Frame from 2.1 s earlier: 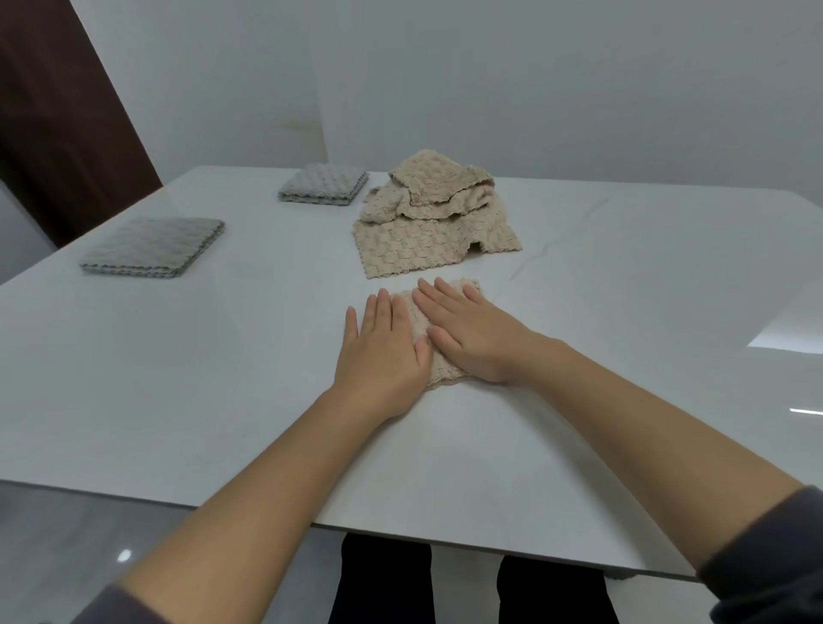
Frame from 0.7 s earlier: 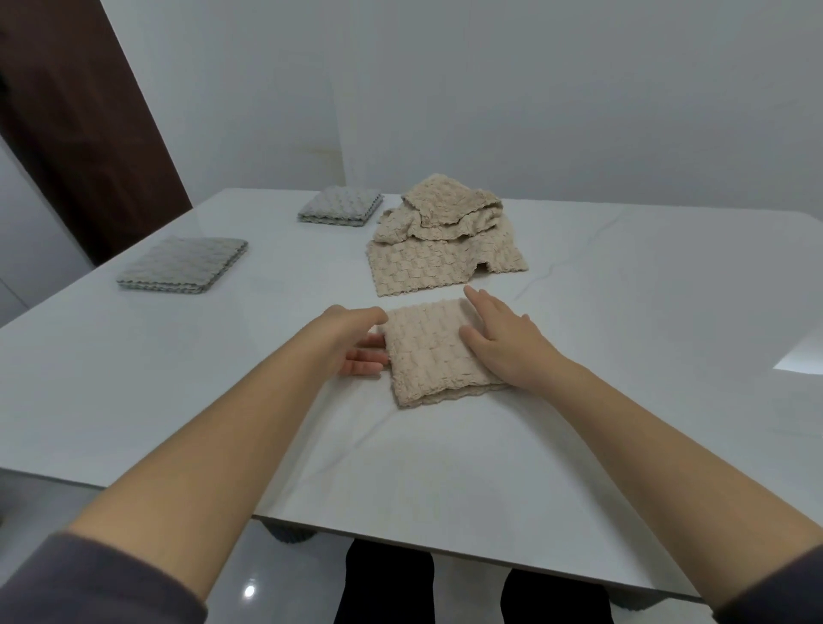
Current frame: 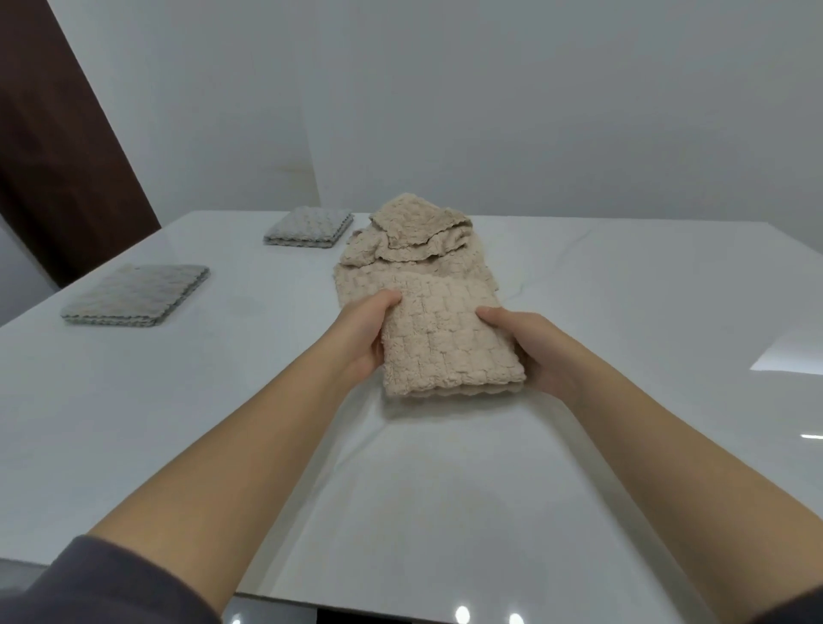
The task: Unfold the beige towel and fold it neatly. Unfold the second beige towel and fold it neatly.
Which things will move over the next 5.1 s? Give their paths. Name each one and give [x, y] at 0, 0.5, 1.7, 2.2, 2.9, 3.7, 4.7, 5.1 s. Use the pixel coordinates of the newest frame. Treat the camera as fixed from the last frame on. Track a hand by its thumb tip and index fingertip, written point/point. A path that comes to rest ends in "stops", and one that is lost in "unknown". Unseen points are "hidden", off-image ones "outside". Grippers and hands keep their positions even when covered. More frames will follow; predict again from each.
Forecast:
beige textured towel: [446, 337] [561, 283] [590, 232] stops
beige textured towel: [413, 235] [413, 235] [413, 235] [413, 235] [420, 250] [431, 225] [449, 438] [441, 432]
left hand: [402, 297]/[414, 299] [523, 278]/[504, 263] [575, 247]/[576, 225] [561, 249]/[561, 218] [419, 244]/[406, 224] [402, 180]/[398, 189] [316, 278]/[319, 283] [334, 318]/[333, 302]
right hand: [476, 313]/[467, 327] [591, 270]/[589, 262] [614, 248]/[601, 228] [602, 248]/[593, 222] [473, 281]/[471, 286] [476, 195]/[473, 200] [540, 268]/[557, 291] [521, 317]/[520, 303]

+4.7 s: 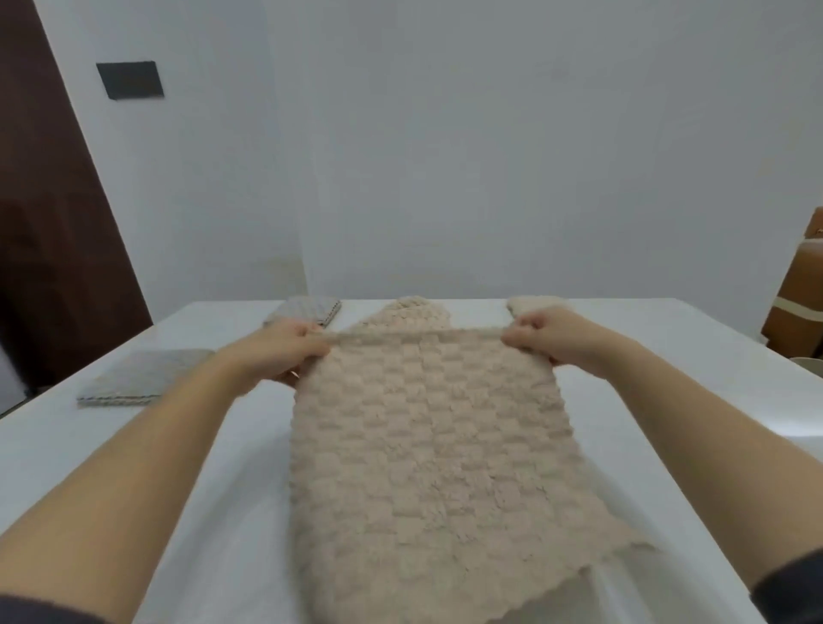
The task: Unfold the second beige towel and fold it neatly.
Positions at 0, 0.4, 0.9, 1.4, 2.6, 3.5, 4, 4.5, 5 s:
beige textured towel: [440, 470] [432, 480] [427, 485] [427, 485] [429, 451] [427, 446] [428, 449] [429, 446] [431, 432]
left hand: [327, 351]/[330, 354] [334, 387]/[332, 373] [357, 409]/[334, 382] [400, 515]/[403, 484] [332, 419]/[334, 424] [351, 403]/[352, 404] [343, 414]/[344, 404] [346, 408]/[349, 402] [346, 393]/[337, 387]
right hand: [499, 336]/[512, 353] [491, 379]/[490, 368] [455, 415]/[461, 387] [462, 486]/[450, 461] [522, 412]/[538, 433] [502, 417]/[510, 413] [506, 401]/[516, 406] [503, 387]/[513, 395] [511, 377]/[510, 362]

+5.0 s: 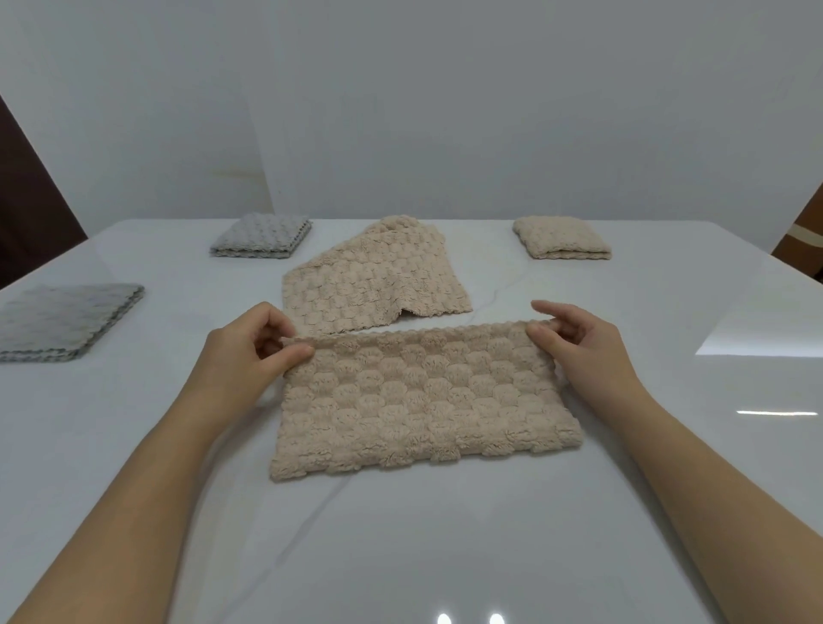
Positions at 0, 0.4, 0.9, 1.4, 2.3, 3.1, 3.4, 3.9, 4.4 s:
beige textured towel: [424, 396] [420, 390] [423, 416] [412, 417] [412, 417] [411, 412] [404, 413] [344, 416] [426, 410]
left hand: [311, 350]/[298, 342] [295, 325]/[299, 343] [312, 353]/[300, 353] [397, 396]/[394, 352] [352, 375]/[334, 320] [320, 369]/[314, 372] [304, 369]/[295, 386] [233, 346]/[228, 374] [379, 335]/[386, 348]
right hand: [530, 327]/[530, 308] [536, 323]/[537, 332] [525, 357]/[522, 360] [418, 402]/[424, 355] [452, 372]/[463, 325] [403, 403]/[413, 355] [394, 406]/[404, 357] [334, 404]/[349, 370] [441, 360]/[428, 370]

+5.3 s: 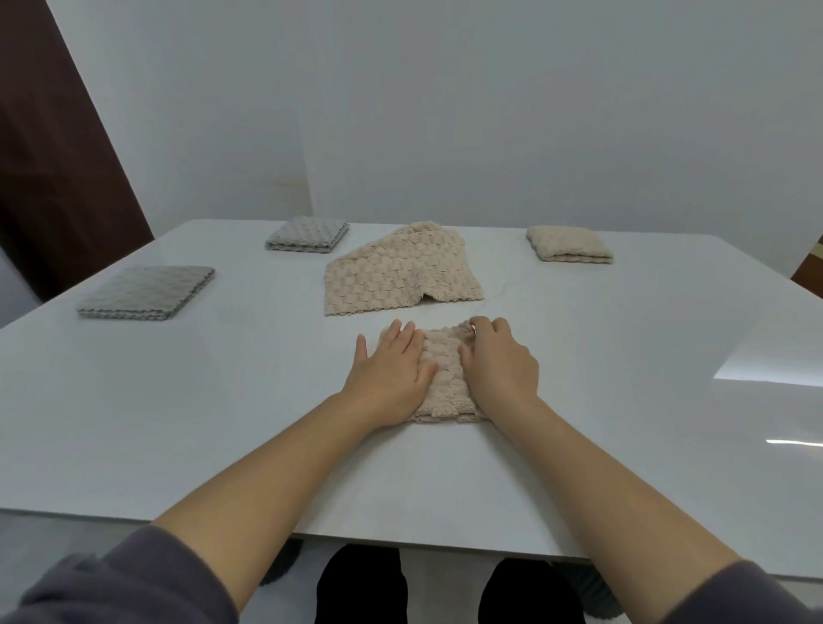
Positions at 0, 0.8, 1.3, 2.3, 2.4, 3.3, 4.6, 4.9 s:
beige textured towel: [445, 373] [432, 384] [436, 386] [406, 368] [409, 369] [413, 367] [406, 370] [406, 370]
left hand: [431, 357]/[418, 328] [397, 389]/[384, 385] [412, 398]/[390, 396] [331, 352]/[330, 348] [351, 324]/[353, 306] [401, 346]/[388, 319] [395, 356]/[385, 324] [390, 354]/[376, 323]
right hand: [466, 338]/[476, 320] [441, 343]/[443, 328] [436, 353]/[441, 333] [404, 329]/[403, 309] [422, 314]/[417, 297] [417, 381]/[414, 373] [415, 358]/[423, 326] [416, 353]/[426, 322]

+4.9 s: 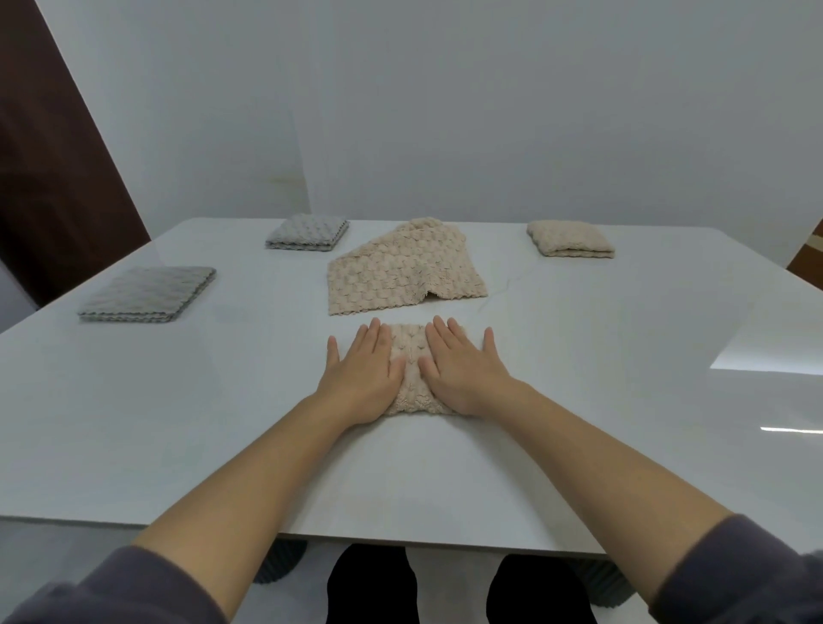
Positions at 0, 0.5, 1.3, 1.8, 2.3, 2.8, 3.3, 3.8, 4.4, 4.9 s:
beige textured towel: [413, 368] [413, 368] [413, 368] [413, 368] [421, 382] [435, 375] [491, 350] [525, 350] [516, 354] [528, 341]
left hand: [397, 352]/[382, 322] [401, 341]/[399, 306] [371, 356]/[375, 324] [396, 354]/[389, 321] [384, 396]/[364, 320] [391, 352]/[379, 357] [440, 308]/[419, 308] [475, 289]/[480, 320] [465, 309]/[463, 333] [511, 324]/[499, 326]
right hand: [423, 351]/[431, 319] [424, 341]/[426, 309] [386, 349]/[394, 319] [420, 345]/[424, 316] [430, 339]/[456, 350] [447, 345]/[472, 316] [532, 311]/[535, 306] [557, 307]/[570, 321] [510, 331]/[515, 301] [554, 301]/[571, 281]

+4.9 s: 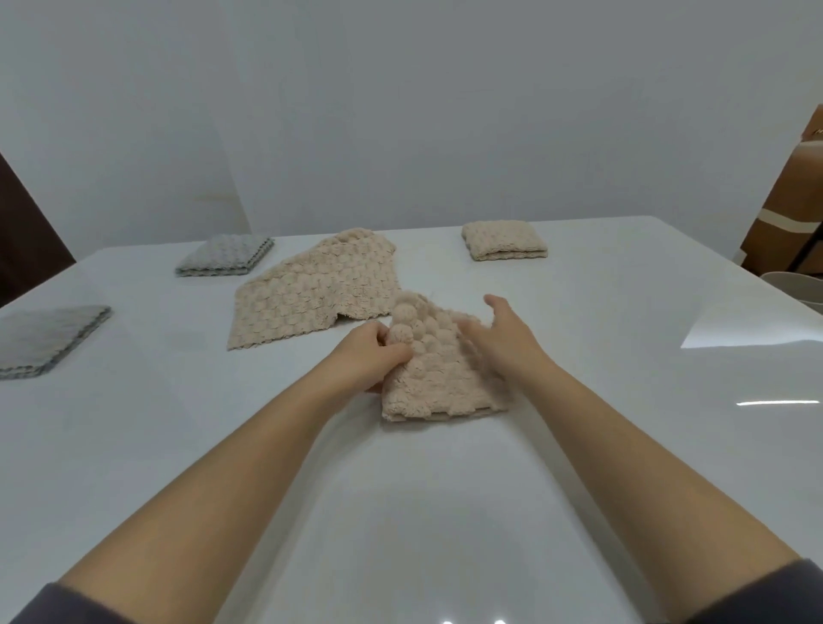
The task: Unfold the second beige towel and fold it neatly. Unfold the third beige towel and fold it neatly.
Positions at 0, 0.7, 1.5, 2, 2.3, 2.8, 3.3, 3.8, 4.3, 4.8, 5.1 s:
beige textured towel: [442, 362] [603, 318] [714, 320] [737, 320] [743, 320] [738, 315] stops
beige textured towel: [319, 293] [319, 293] [319, 293] [319, 293] [319, 293] [319, 293] [319, 293] [315, 285] [342, 331] [323, 429] [323, 429]
left hand: [413, 349]/[401, 351] [569, 312]/[573, 314] [713, 327]/[681, 290] [739, 328]/[706, 289] [742, 334]/[707, 291] [691, 333]/[663, 295] [403, 329]/[401, 299] [327, 293]/[323, 300] [313, 335]/[315, 344] [308, 363]/[314, 379] [347, 374]/[337, 335]
right hand: [462, 318]/[485, 292] [631, 300]/[645, 272] [750, 293]/[769, 285] [790, 290]/[800, 289] [797, 285]/[801, 287] [727, 285]/[731, 277] [462, 318]/[464, 291] [393, 291]/[390, 294] [425, 319]/[419, 329] [431, 339]/[430, 365] [373, 362]/[388, 328]

